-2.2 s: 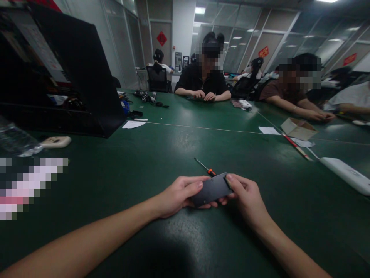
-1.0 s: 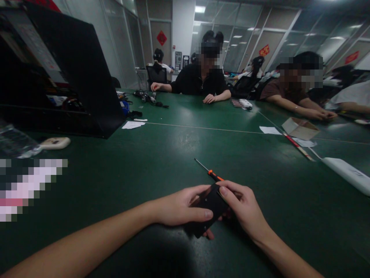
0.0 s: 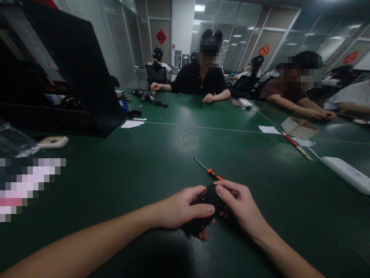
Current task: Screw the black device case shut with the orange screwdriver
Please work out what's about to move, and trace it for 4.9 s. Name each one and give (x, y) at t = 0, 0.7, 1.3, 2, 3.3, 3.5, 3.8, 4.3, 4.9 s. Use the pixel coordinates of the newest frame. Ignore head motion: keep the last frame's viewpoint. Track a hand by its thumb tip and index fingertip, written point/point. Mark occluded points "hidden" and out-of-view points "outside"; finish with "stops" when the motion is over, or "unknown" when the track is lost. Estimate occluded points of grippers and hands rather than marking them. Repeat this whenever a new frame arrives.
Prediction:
black device case with green circuit board: (204, 212) (201, 215) (200, 216) (200, 218) (194, 192) (197, 190) (199, 188) (200, 185) (201, 183)
black case cover with slot: (205, 210) (202, 214) (201, 215) (201, 216) (195, 189) (198, 188) (200, 186) (202, 182) (203, 181)
left hand: (216, 211)/(218, 206) (217, 205)/(217, 212) (215, 200)/(216, 212) (219, 212)/(220, 209) (201, 178)/(201, 177) (206, 188)/(205, 174) (210, 196)/(208, 173) (206, 189)/(205, 171) (208, 190)/(208, 171)
right hand: (213, 185)/(208, 191) (209, 191)/(208, 197) (210, 190)/(208, 196) (208, 192)/(206, 196) (192, 211)/(195, 179) (196, 206)/(197, 178) (198, 202)/(198, 178) (205, 197)/(206, 173) (207, 196)/(206, 176)

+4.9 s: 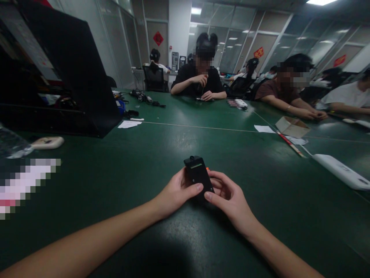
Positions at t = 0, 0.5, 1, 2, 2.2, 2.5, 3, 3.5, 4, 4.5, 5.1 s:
black device case with green circuit board: (198, 181) (187, 168) (181, 163) (181, 161) (180, 161) (181, 156) (185, 157) (184, 157) (185, 159) stops
black case cover with slot: (201, 178) (188, 166) (182, 161) (184, 159) (183, 159) (183, 154) (188, 155) (186, 155) (186, 157) (185, 156) (189, 158)
orange and black screwdriver: (209, 170) (209, 172) (222, 171) (230, 179) (228, 177) (219, 164) (215, 145) (215, 150) (217, 151) (218, 148) (211, 145)
left hand: (206, 186)/(206, 169) (197, 174)/(202, 171) (190, 165)/(191, 167) (193, 167)/(189, 165) (192, 166)/(188, 165) (192, 160)/(188, 158) (195, 161)/(190, 160) (192, 162)/(189, 162) (198, 168)/(191, 163) (197, 167)/(193, 164) (200, 171)/(198, 168)
right hand: (205, 193)/(204, 174) (213, 181)/(208, 175) (233, 170)/(236, 159) (243, 187)/(251, 176) (241, 186)/(248, 175) (225, 171)/(221, 167) (215, 143)/(210, 140) (219, 156)/(206, 150) (216, 152)/(209, 145) (215, 153)/(209, 130) (210, 147)/(206, 135)

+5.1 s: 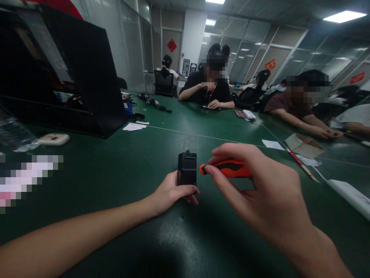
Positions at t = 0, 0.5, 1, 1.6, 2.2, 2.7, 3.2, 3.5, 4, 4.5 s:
black device case with green circuit board: (187, 173) (186, 173) (186, 173) (187, 174) (187, 175) (188, 175) (187, 176) (189, 178) (189, 180) (190, 181)
black case cover with slot: (188, 171) (188, 172) (189, 172) (189, 173) (190, 173) (191, 175) (188, 174) (190, 176) (190, 178) (191, 180)
left hand: (199, 187)/(198, 183) (196, 188)/(196, 185) (195, 187)/(194, 185) (195, 188)/(195, 186) (196, 187)/(195, 185) (197, 189)/(197, 184) (191, 176)/(193, 182) (194, 178)/(194, 184) (194, 180)/(194, 183) (195, 181)/(195, 184)
right hand: (212, 169)/(209, 156) (217, 168)/(213, 160) (218, 170)/(216, 169) (214, 168)/(215, 167) (221, 171)/(208, 162) (219, 175)/(211, 163) (219, 177)/(206, 167) (219, 176)/(204, 164) (218, 178)/(209, 172) (220, 177)/(206, 163)

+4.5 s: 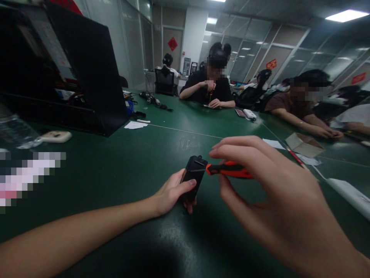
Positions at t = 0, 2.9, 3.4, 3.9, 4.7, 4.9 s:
black device case with green circuit board: (192, 178) (180, 165) (180, 165) (180, 165) (179, 164) (177, 163)
black case cover with slot: (193, 177) (180, 162) (180, 162) (180, 163) (179, 162) (178, 161)
orange and black screwdriver: (217, 169) hidden (209, 188) (210, 186) (202, 190) (200, 191)
left hand: (197, 178)/(197, 181) (184, 161)/(186, 167) (184, 161)/(186, 167) (184, 161)/(186, 167) (183, 160)/(186, 167) (182, 159)/(185, 164)

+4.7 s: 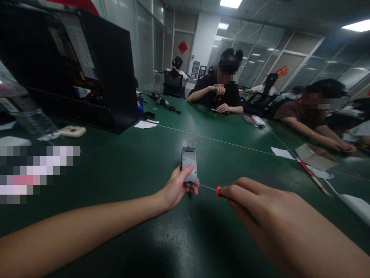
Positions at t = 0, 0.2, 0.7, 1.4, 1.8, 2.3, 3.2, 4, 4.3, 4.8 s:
black device case with green circuit board: (189, 167) (187, 166) (183, 163) (188, 166) (189, 167) (189, 164) (187, 181) (186, 192) (188, 191) (189, 194)
black case cover with slot: (189, 164) (188, 164) (183, 160) (190, 165) (189, 164) (190, 163) (187, 176) (187, 187) (189, 188) (189, 191)
orange and black screwdriver: (214, 195) (212, 196) (206, 204) (207, 203) (205, 214) (211, 210) (220, 199) (224, 210) (225, 209) (222, 211)
left hand: (194, 163)/(195, 170) (193, 163)/(194, 167) (188, 159)/(189, 165) (196, 167)/(192, 166) (194, 163)/(195, 168) (184, 156)/(195, 167) (197, 178)/(193, 159) (188, 205)/(199, 185) (195, 201)/(199, 188) (194, 203)/(199, 189)

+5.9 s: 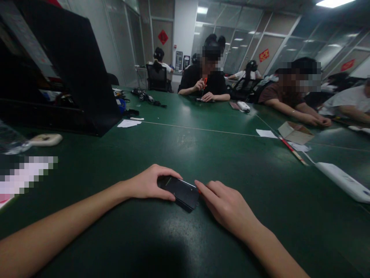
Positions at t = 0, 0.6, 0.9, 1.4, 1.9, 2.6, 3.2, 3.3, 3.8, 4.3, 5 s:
black device case with green circuit board: (179, 194) (179, 195) (180, 194) (180, 192) (179, 193) (194, 186) (194, 191) (194, 191) (192, 193) (195, 189) (190, 191)
black case cover with slot: (180, 190) (180, 191) (181, 189) (177, 158) (168, 153) (178, 169) (192, 186) (192, 186) (193, 190) (197, 186) (192, 188)
orange and black screwdriver: (198, 190) (206, 188) (203, 188) (209, 181) (198, 172) stops
left hand: (175, 203)/(183, 182) (176, 198)/(184, 182) (176, 197)/(184, 181) (170, 162)/(177, 162) (166, 153)/(177, 153) (174, 177)/(184, 168) (184, 198)/(192, 178) (185, 198)/(193, 178) (187, 201)/(195, 178) (180, 182)/(192, 173) (179, 172)/(190, 175)
right hand: (205, 195)/(196, 183) (216, 193)/(204, 187) (212, 194)/(202, 186) (211, 186)/(206, 179) (180, 209)/(187, 182) (196, 194)/(202, 178) (193, 197)/(199, 179) (194, 197)/(199, 179) (196, 193)/(195, 180) (203, 188)/(199, 177) (198, 190)/(194, 179)

